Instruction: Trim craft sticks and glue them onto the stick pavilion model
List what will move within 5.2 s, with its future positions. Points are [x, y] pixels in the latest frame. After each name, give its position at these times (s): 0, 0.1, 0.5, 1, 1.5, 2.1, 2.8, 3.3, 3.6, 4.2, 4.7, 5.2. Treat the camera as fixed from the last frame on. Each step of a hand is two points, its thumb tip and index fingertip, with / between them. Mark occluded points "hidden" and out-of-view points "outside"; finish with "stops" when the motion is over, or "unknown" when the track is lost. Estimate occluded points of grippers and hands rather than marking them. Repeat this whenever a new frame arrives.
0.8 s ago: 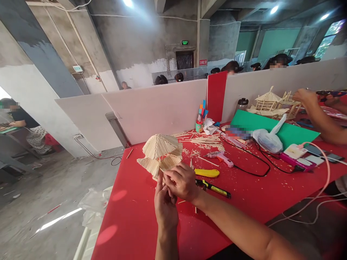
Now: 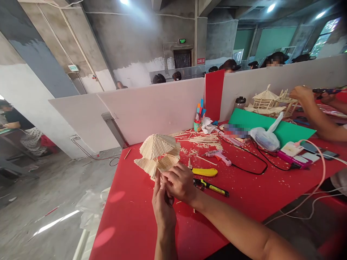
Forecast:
short wooden stick piece: hidden hidden hidden hidden hidden hidden hidden hidden [159, 180] [168, 180] [172, 178] [177, 178]
black and yellow cutting pliers: [205, 186] [205, 186] [205, 186] [205, 186] [205, 186] [205, 186] [205, 186] [205, 186] [205, 186] [205, 186] [204, 193] [205, 192]
left hand: [164, 183]/[157, 173] [163, 183]/[157, 173] [162, 182]/[158, 172] [162, 183]/[159, 172] [160, 184]/[160, 174] [163, 183]/[158, 171] [162, 183]/[158, 171] [161, 183]/[161, 175] [160, 183]/[162, 187] [169, 182]/[168, 182] [176, 182]/[176, 179] [181, 178]/[179, 181]
right hand: [165, 175]/[164, 177] [164, 176]/[163, 177] [165, 173]/[162, 172] [164, 174]/[163, 175] [165, 178]/[163, 178] [165, 174]/[163, 176] [164, 173]/[163, 172] [166, 178]/[163, 177] [165, 184]/[163, 183] [182, 174]/[180, 177] [203, 216]/[200, 182] [201, 205]/[200, 182]

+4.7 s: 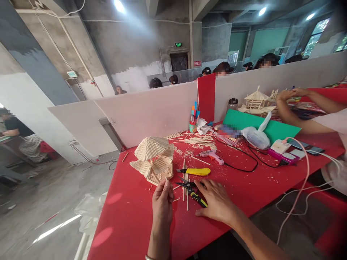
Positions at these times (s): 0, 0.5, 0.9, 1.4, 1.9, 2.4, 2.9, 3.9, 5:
short wooden stick piece: [166, 178] [171, 178] [167, 172] [163, 165] [167, 164] [169, 166] [167, 166] [170, 171] [171, 170]
black and yellow cutting pliers: [194, 191] [193, 190] [195, 181] [180, 158] [188, 159] [183, 168] [183, 170] [178, 172] [177, 172]
left hand: [169, 181]/[169, 179] [175, 178]/[174, 181] [173, 169]/[170, 173] [165, 165]/[164, 168] [170, 165]/[170, 166] [172, 167]/[170, 168] [169, 168]/[168, 167] [171, 171]/[172, 174] [172, 171]/[175, 172]
right hand: [197, 214]/[194, 181] [195, 204]/[194, 181] [197, 191]/[196, 178] [189, 155]/[174, 165] [189, 176]/[181, 165] [184, 183]/[178, 173] [182, 181]/[179, 176] [186, 182]/[180, 168] [185, 184]/[180, 175]

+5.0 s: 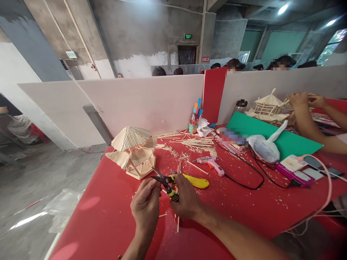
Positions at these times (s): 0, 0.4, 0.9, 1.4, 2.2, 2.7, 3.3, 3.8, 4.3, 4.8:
short wooden stick piece: [158, 181] [157, 180] [157, 179] [157, 176] [152, 174] [154, 173] [141, 174] [134, 175] [131, 174] [132, 165]
black and yellow cutting pliers: [167, 183] [166, 184] [166, 184] [168, 183] [168, 183] [169, 182] [171, 182] [176, 180] stops
left hand: [160, 183]/[163, 184] [159, 183]/[161, 182] [158, 181]/[160, 178] [158, 181]/[158, 177] [150, 181]/[156, 178] [152, 179]/[155, 174] [142, 174]/[142, 174] [133, 174]/[135, 174] [130, 175]/[133, 176] [129, 175]/[133, 169]
right hand: [175, 198]/[170, 185] [173, 199]/[171, 189] [172, 200]/[171, 191] [172, 197]/[172, 191] [176, 197]/[173, 188] [175, 197]/[175, 190] [173, 191]/[174, 172] [141, 184]/[141, 177] [133, 179]/[132, 176] [135, 164]/[134, 167]

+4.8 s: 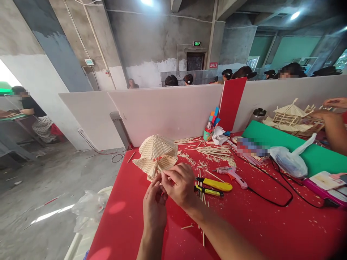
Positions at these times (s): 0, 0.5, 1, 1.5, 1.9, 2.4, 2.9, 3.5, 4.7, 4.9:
right hand: [165, 171]/[162, 173] [162, 172]/[161, 175] [161, 172]/[161, 174] [161, 172]/[161, 174] [161, 171]/[160, 173] [161, 173]/[159, 174] [163, 176]/[157, 168] stops

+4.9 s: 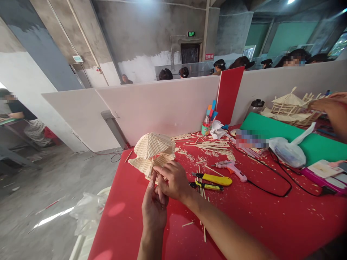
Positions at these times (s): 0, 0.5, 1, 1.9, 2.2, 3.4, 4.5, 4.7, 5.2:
short wooden stick piece: hidden hidden hidden hidden hidden hidden hidden [158, 177] [171, 180]
left hand: [154, 181]/[157, 172] [154, 181]/[157, 172] [154, 181]/[158, 171] [153, 181]/[158, 172] [153, 181]/[158, 172] [153, 182]/[158, 172] [154, 180]/[157, 174] [159, 181]/[159, 195] [173, 184]/[168, 194]
right hand: [160, 176]/[154, 169] [160, 175]/[153, 168] [160, 175]/[154, 168] [160, 176]/[153, 168] [161, 175]/[153, 168] [161, 174]/[153, 168] [159, 180]/[153, 170] [163, 186]/[157, 175] [176, 188]/[169, 180]

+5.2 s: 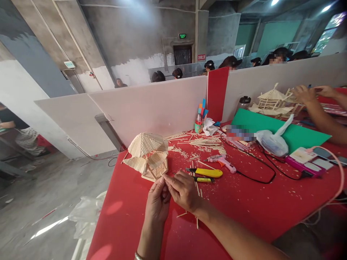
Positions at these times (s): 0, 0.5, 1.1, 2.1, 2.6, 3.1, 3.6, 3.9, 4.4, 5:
yellow utility knife: [206, 173] [206, 173] [206, 173] [197, 164] [181, 175] stops
left hand: [164, 179]/[161, 189] [166, 178]/[164, 187] [169, 177]/[165, 180] [173, 179]/[172, 179] [167, 178]/[166, 180] [168, 178]/[166, 179] [170, 179]/[168, 177] stops
right hand: [168, 183]/[161, 175] [169, 183]/[164, 178] [182, 167]/[181, 172] [197, 167]/[197, 164] [176, 178]/[175, 171] stops

